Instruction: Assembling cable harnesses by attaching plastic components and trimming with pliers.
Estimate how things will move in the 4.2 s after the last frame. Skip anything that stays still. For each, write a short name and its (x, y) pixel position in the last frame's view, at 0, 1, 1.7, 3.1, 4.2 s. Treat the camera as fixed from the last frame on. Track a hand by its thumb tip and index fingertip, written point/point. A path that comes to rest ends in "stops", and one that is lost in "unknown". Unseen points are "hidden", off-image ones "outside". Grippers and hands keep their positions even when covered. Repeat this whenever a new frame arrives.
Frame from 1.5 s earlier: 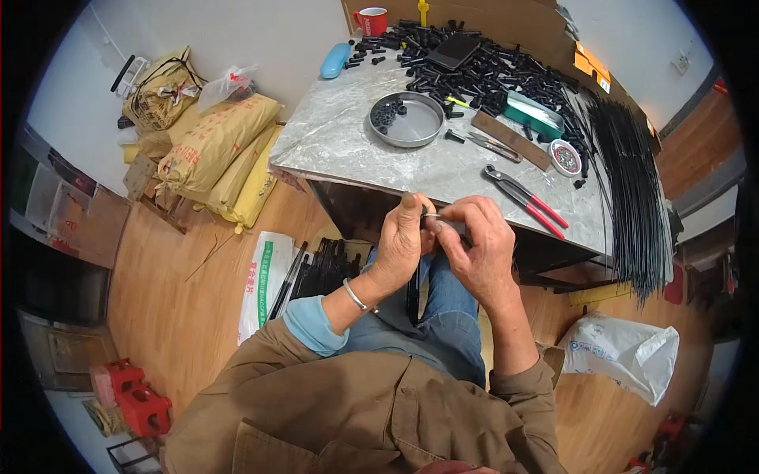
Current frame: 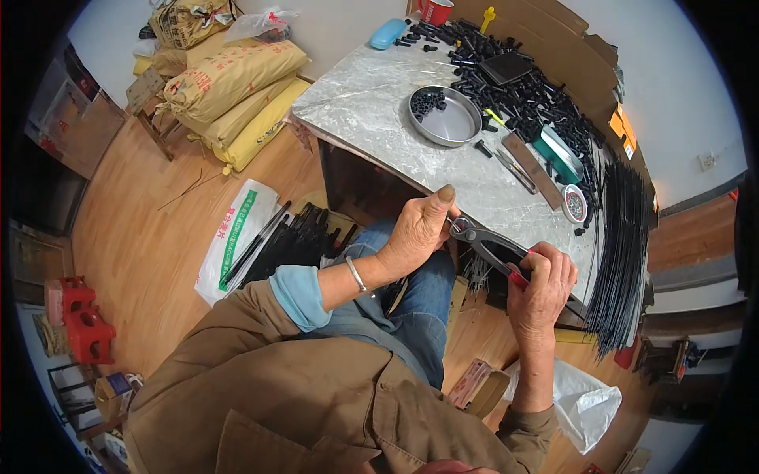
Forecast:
red-handled pliers: (498, 251) (468, 282) (457, 301) (534, 245) (582, 191)
black rib assembly with plastic fitting: (397, 292) (386, 300) (384, 299) (404, 290) (432, 264)
left hand: (447, 188)/(457, 227) (446, 214)/(446, 243) (450, 229)/(451, 256) (449, 206)/(452, 245) (448, 195)/(452, 236)
right hand: (521, 268)/(531, 261) (471, 316)/(473, 297) (460, 318)/(444, 333) (524, 251)/(522, 253) (580, 201)/(583, 200)

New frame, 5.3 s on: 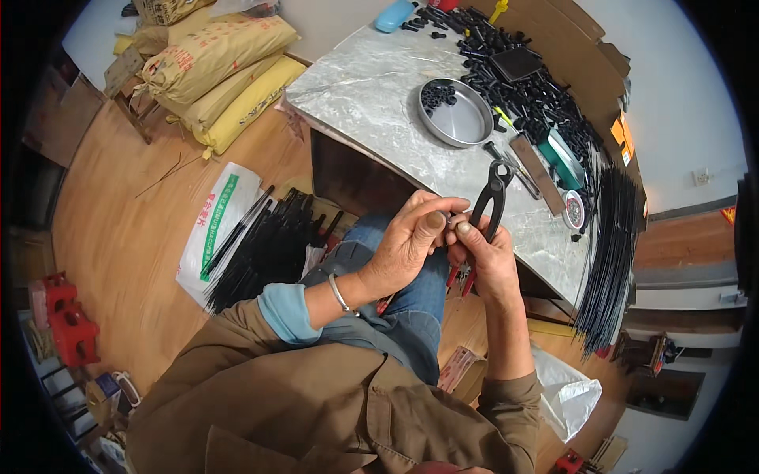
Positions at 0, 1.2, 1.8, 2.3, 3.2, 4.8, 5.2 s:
red-handled pliers: (486, 213) (488, 224) (472, 239) (484, 244) (462, 294) (529, 225) (532, 239)
black rib assembly with plastic fitting: (451, 220) (449, 227) (453, 229) (431, 231) (438, 263) (286, 248) (298, 229)
left hand: (440, 217)/(464, 209) (447, 210)/(469, 210) (450, 219)/(464, 214) (431, 193)/(446, 235) (455, 220)/(447, 267) (307, 204)/(299, 202) (311, 201)/(303, 179)
right hand: (462, 222)/(453, 228) (462, 222)/(453, 223) (454, 236)/(452, 225) (463, 259)/(457, 230) (448, 309)/(458, 322) (532, 238)/(544, 227) (597, 248)/(600, 247)

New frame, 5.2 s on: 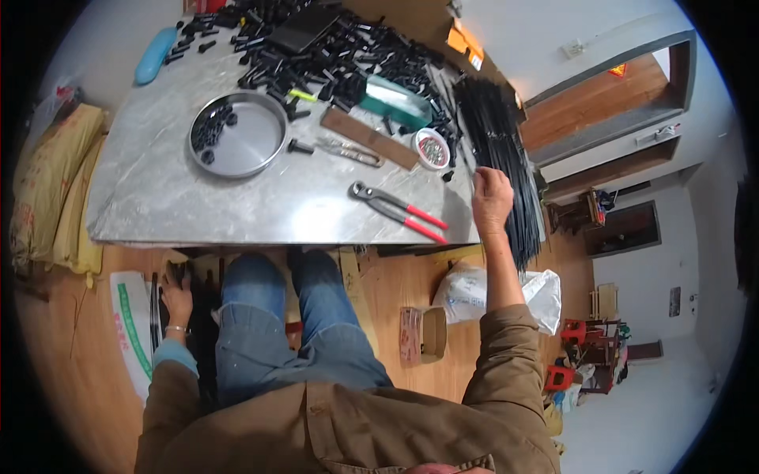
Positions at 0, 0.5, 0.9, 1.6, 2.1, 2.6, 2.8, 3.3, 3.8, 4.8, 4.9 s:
red-handled pliers: (395, 210) (395, 210) (395, 210) (395, 210) (395, 210) (395, 210) (395, 210) (395, 210) (389, 205) (481, 224) (481, 224)
bunch of thin black ribs: hidden hidden (510, 137) (537, 129) (548, 125) (455, 86) (445, 78) (369, 54) (414, 73) (351, 213) (349, 217)
left hand: (184, 279)/(165, 263) (197, 293)/(177, 273) (208, 285)/(189, 265) (217, 294)/(206, 279) (281, 302)/(279, 285) (495, 149)/(484, 163) (513, 32)/(498, 56) outside/(422, 20) (457, 63)/(450, 67) (360, 246)/(369, 244) (354, 248)/(363, 247)
right hand: (476, 173)/(479, 170) (487, 155)/(493, 157) (518, 148)/(525, 148) (535, 146)/(541, 149) (545, 138)/(548, 143) (463, 142)/(459, 144) (417, 161)/(407, 173) (328, 162)/(315, 178) (397, 213)/(403, 194) (388, 146)/(390, 106) (406, 160)/(387, 112)

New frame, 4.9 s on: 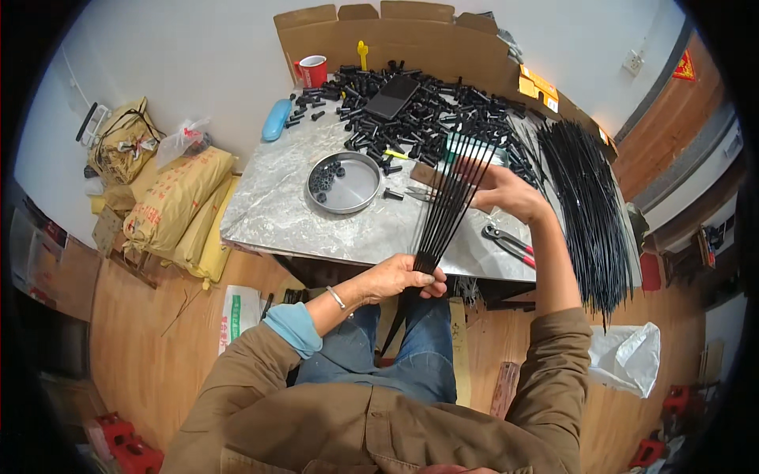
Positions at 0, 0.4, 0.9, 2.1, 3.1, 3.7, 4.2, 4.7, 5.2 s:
bunch of thin black ribs: (429, 249) (438, 242) (432, 235) (438, 234) (448, 238) (452, 244) (444, 243) (438, 244) (438, 251)
left hand: (432, 276)/(442, 277) (420, 262)/(423, 247) (454, 209)/(463, 205) (461, 212)/(471, 210) (474, 219)/(483, 217) (478, 227)/(491, 219) (472, 227)/(486, 213) (469, 228)/(482, 215) (469, 239)/(479, 218)
right hand: (472, 201)/(458, 162) (453, 184)/(437, 182) (449, 221)/(437, 203) (488, 207)/(497, 204) (497, 211)/(499, 205) (495, 210)/(500, 202) (493, 205)/(498, 198) (485, 202)/(490, 196) (475, 208)/(483, 197)

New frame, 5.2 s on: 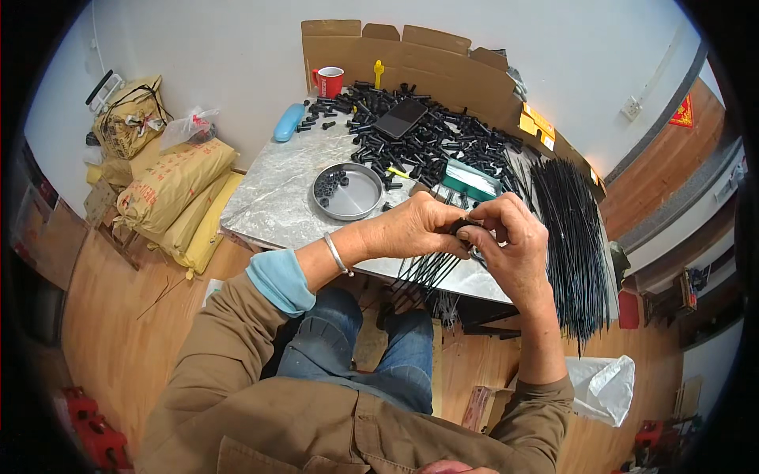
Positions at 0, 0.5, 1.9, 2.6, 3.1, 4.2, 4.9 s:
bunch of thin black ribs: (434, 263) (433, 261) (447, 263) (447, 251) (436, 270) stops
thin silver wire: (471, 220) (464, 213) (528, 235) (511, 205) (496, 272) (466, 297) (482, 284)
left hand: (464, 255)/(475, 238) (459, 254)/(469, 237) (438, 297)/(452, 251) (434, 298)/(443, 245) (425, 308)/(442, 255) stops
right hand: (472, 228)/(481, 218) (458, 223)/(469, 210) (477, 171)/(482, 175) (475, 171)/(479, 171) (483, 180)/(486, 180) (465, 204)/(466, 202) (463, 204)/(468, 207)

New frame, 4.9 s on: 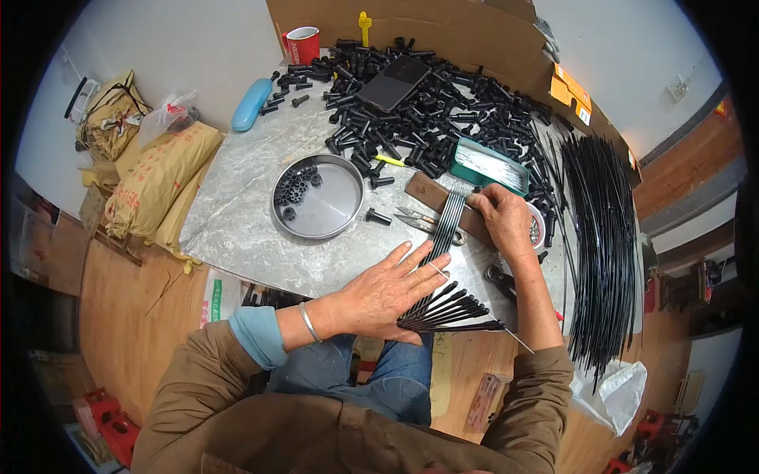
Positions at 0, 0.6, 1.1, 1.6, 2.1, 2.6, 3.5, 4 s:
bunch of thin black ribs: (429, 290) (429, 294) (430, 295) (430, 299) (424, 308) stops
thin silver wire: (493, 318) (502, 310) (506, 304) (507, 323) (500, 341) (492, 339) (500, 334) (502, 329)
thin silver wire: (466, 203) (471, 200) (477, 197) (481, 159) (480, 210) (472, 208) stops
left hand: (415, 343)/(447, 275) (417, 341)/(444, 276) (418, 341)/(446, 276) (413, 347)/(445, 284) stops
right hand: (476, 199)/(482, 201) (483, 200)/(481, 196) (487, 196)/(489, 192) (491, 161)/(494, 159) (505, 198)/(504, 196) (502, 220)/(497, 213) (503, 220)/(499, 212) (499, 216)/(492, 212)

